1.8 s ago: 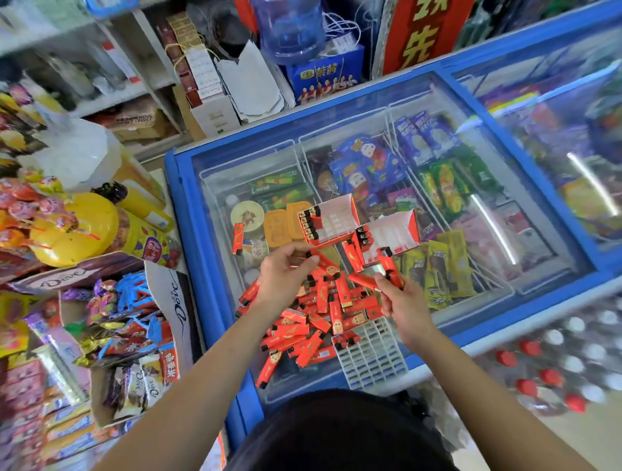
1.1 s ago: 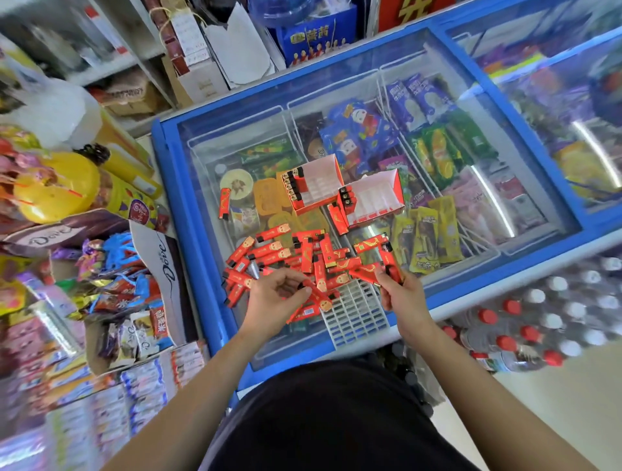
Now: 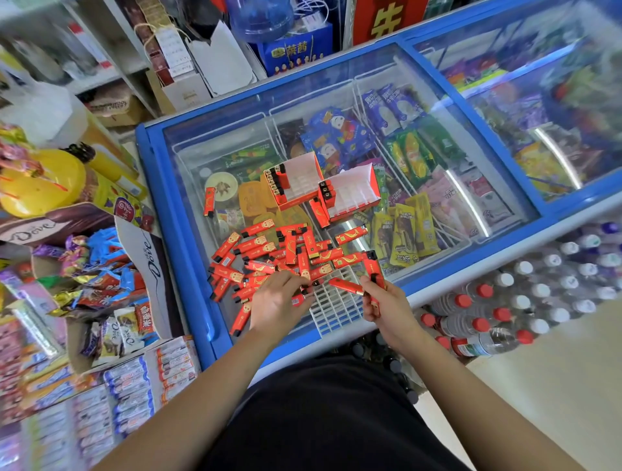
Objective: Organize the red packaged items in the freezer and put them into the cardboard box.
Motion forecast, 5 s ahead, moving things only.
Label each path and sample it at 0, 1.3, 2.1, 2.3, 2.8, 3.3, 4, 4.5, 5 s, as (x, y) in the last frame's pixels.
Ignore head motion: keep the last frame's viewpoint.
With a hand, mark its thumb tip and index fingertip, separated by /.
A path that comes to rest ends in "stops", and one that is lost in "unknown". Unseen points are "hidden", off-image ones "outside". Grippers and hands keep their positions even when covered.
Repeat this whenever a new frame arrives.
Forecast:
red lighter with black top: (346, 286) (357, 271) (352, 226) (349, 227) (348, 226) (345, 225) (330, 226) (328, 194) (330, 193)
red lighter with black top: (374, 269) (372, 287) (371, 240) (369, 238) (367, 238) (368, 236) (359, 236) (366, 243) (361, 241)
red lighter with black top: (299, 298) (268, 232) (276, 171) (275, 175) (281, 177) (284, 185) hidden hidden hidden
left hand: (312, 295)/(305, 286) (276, 231)/(276, 226) (279, 166)/(277, 160) (279, 177)/(277, 177) (278, 180)/(280, 178) (289, 184)/(290, 179) (317, 226)/(324, 208) (325, 196)/(322, 188) (329, 206)/(326, 202)
right hand: (360, 280)/(367, 290) (352, 281)/(355, 298) (358, 235)/(349, 244) (354, 235)/(349, 246) (352, 234)/(345, 243) (345, 236)/(341, 229) (338, 236)/(335, 232) (352, 242)/(351, 238) (357, 239)/(354, 237)

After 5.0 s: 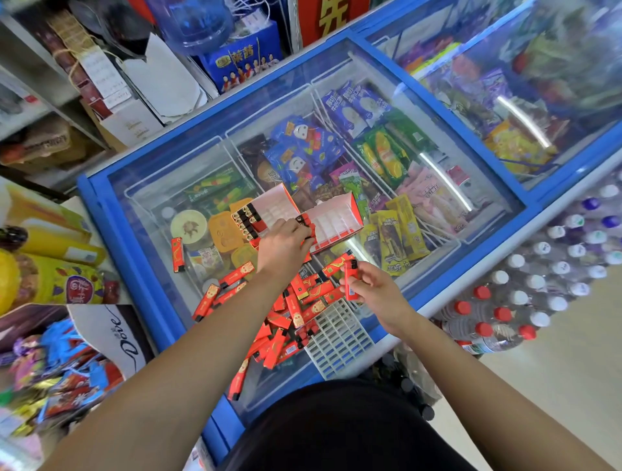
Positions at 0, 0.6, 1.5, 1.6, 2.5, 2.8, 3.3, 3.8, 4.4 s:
red lighter with black top: (351, 279) (343, 290) (311, 338) (310, 340) (308, 336) hidden hidden hidden hidden
red lighter with black top: hidden hidden hidden hidden hidden (249, 323) (248, 322) (246, 316) (245, 267)
red lighter with black top: hidden hidden hidden hidden hidden hidden (294, 284) (304, 283) (318, 271)
left hand: (310, 241)/(306, 238) (282, 317)/(282, 304) (298, 330)/(297, 317) (299, 333)/(299, 320) (289, 342)/(290, 327) (246, 333)/(243, 309) (245, 330)/(240, 318) (247, 323)/(242, 313) (252, 269)/(247, 258)
right hand: (346, 277)/(343, 276) (340, 286)/(342, 291) (322, 338)/(312, 332) (321, 338)/(311, 332) (308, 345)/(320, 341) (300, 299)/(307, 290) (286, 306)/(293, 277) (296, 298)/(300, 286) (308, 283)/(307, 278)

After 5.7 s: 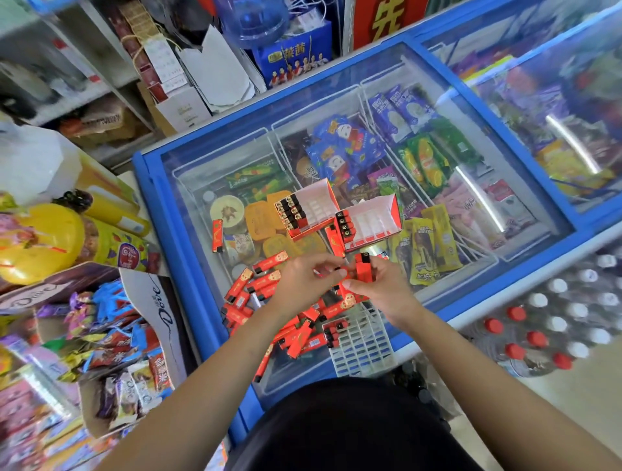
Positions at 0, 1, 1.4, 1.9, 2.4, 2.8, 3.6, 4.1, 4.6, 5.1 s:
red lighter with black top: (363, 269) (369, 232) (357, 236) hidden hidden hidden hidden hidden hidden hidden
red lighter with black top: hidden hidden hidden hidden (358, 297) (362, 330) (362, 326) (349, 331) (345, 333) hidden
red lighter with black top: hidden hidden hidden hidden hidden (301, 342) (291, 342) (289, 324) (307, 331) (325, 327)
left hand: (343, 272)/(344, 264) (295, 307)/(295, 300) (293, 310)/(291, 303) (297, 308)/(293, 300) (307, 337)/(302, 320) (294, 358)/(292, 341) (286, 339)/(285, 338) (285, 338)/(284, 326) (305, 347)/(302, 336) (322, 341)/(317, 330)
right hand: (344, 283)/(347, 269) (361, 238)/(363, 227) (353, 241)/(355, 232) (334, 286)/(332, 275) (354, 310)/(351, 300) (363, 336)/(359, 327) (361, 330)/(357, 322) (354, 340)/(348, 332) (351, 337)/(349, 329) (329, 328)/(331, 316)

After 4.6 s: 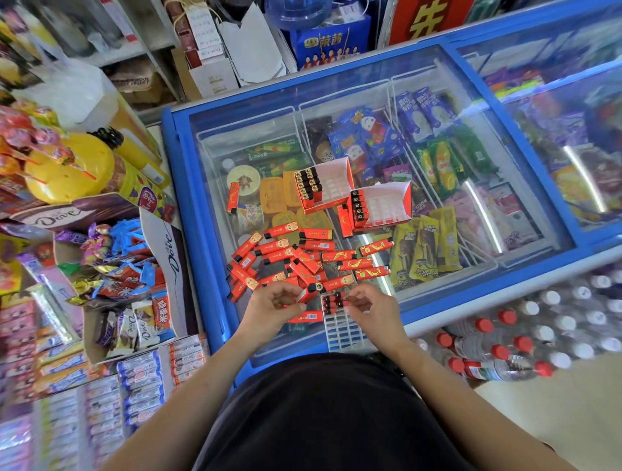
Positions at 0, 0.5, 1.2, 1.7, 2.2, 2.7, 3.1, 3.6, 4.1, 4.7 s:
red lighter with black top: (233, 197) (233, 197) (233, 197) (233, 197) (233, 197) (258, 211) hidden hidden hidden hidden
red lighter with black top: (308, 293) (327, 290) (332, 215) (328, 191) (319, 198) hidden hidden hidden hidden hidden
red lighter with black top: hidden hidden hidden hidden hidden hidden hidden (317, 224) (332, 233) (341, 243)
red lighter with black top: hidden hidden hidden hidden hidden hidden hidden (311, 230) (323, 240) (330, 250)
left hand: (304, 308)/(303, 296) (322, 303)/(319, 292) (306, 280)/(301, 243) (304, 274)/(294, 250) (265, 239)/(259, 227) (261, 231)/(262, 218) (277, 256)/(269, 235) (274, 254)/(269, 238) (285, 237)/(283, 232) (325, 237)/(324, 238)
right hand: (348, 308)/(347, 299) (331, 289)/(335, 279) (341, 212)/(341, 201) (327, 194)/(322, 184) (327, 199)/(321, 192) (292, 275)/(300, 224) (297, 253)/(302, 229) (304, 234)/(312, 234) (319, 244)/(315, 236) (327, 256)/(328, 236)

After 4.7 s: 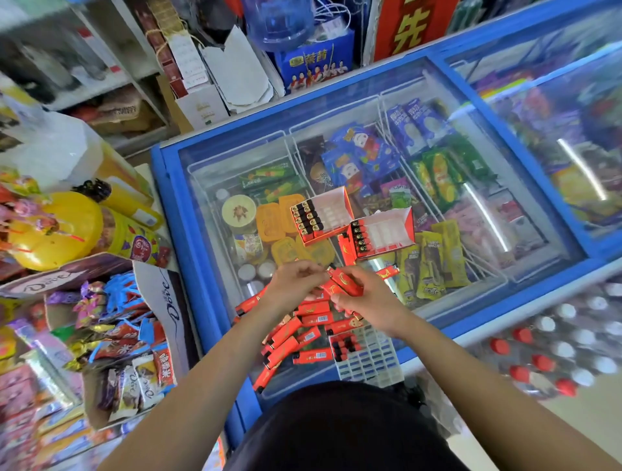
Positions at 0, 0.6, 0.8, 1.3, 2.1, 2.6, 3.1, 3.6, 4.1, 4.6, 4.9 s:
red lighter with black top: (346, 283) (345, 276) (331, 254) (322, 205) (325, 205) (328, 210) (329, 207) hidden hidden hidden hidden
red lighter with black top: (335, 290) (341, 289) (367, 290) (397, 270) (400, 274) (399, 274) (398, 252) (389, 239) (370, 229) hidden hidden
left hand: (329, 276)/(328, 277) (331, 272)/(325, 272) (321, 254)/(314, 249) (326, 195)/(322, 192) (321, 201)/(327, 192) (329, 207)/(321, 195) (323, 208)/(327, 201) (327, 205)/(330, 200) (325, 205)/(331, 201) (317, 212)/(318, 213) (324, 204)/(325, 202)
right hand: (332, 298)/(331, 276) (341, 293)/(341, 277) (356, 289)/(354, 275) (386, 261)/(387, 252) (390, 266)/(389, 258) (390, 267)/(388, 256) (389, 260)/(393, 246) (394, 243)/(396, 234) (379, 229)/(372, 218) (357, 257)/(368, 221) (358, 248)/(366, 217)

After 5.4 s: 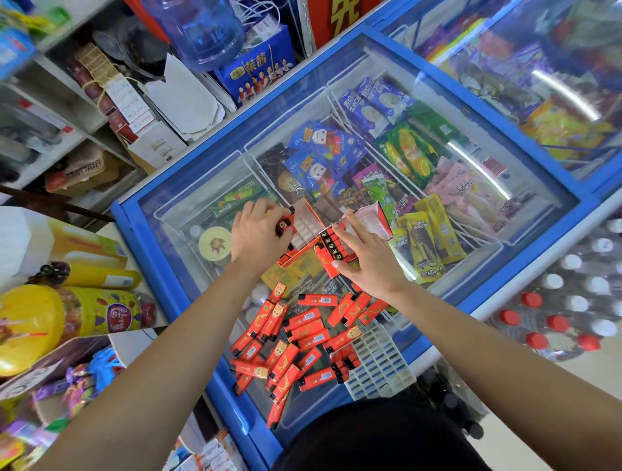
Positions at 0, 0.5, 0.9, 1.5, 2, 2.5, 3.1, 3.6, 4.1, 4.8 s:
red lighter with black top: hidden hidden hidden hidden (334, 305) (353, 310) (372, 333) (359, 343) (294, 247) (298, 235)
red lighter with black top: hidden hidden hidden hidden (280, 320) (283, 313) (283, 334) (288, 374) (275, 342) (267, 298)
left hand: (285, 227)/(285, 215) (273, 232)/(272, 234) (273, 309)/(273, 300) (293, 366)/(277, 322) (293, 334)/(266, 309) (291, 320)/(278, 310) (292, 332)/(287, 323) (300, 374)/(290, 362) (286, 344)/(272, 327) (274, 305)/(266, 293)
right hand: (333, 260)/(334, 224) (332, 262)/(334, 225) (353, 284)/(344, 273) (342, 322)/(325, 290) (343, 304)/(337, 287) (349, 303)/(345, 291) (373, 337)/(366, 323) (360, 342)/(357, 334) (298, 243)/(294, 233) (300, 231)/(293, 228)

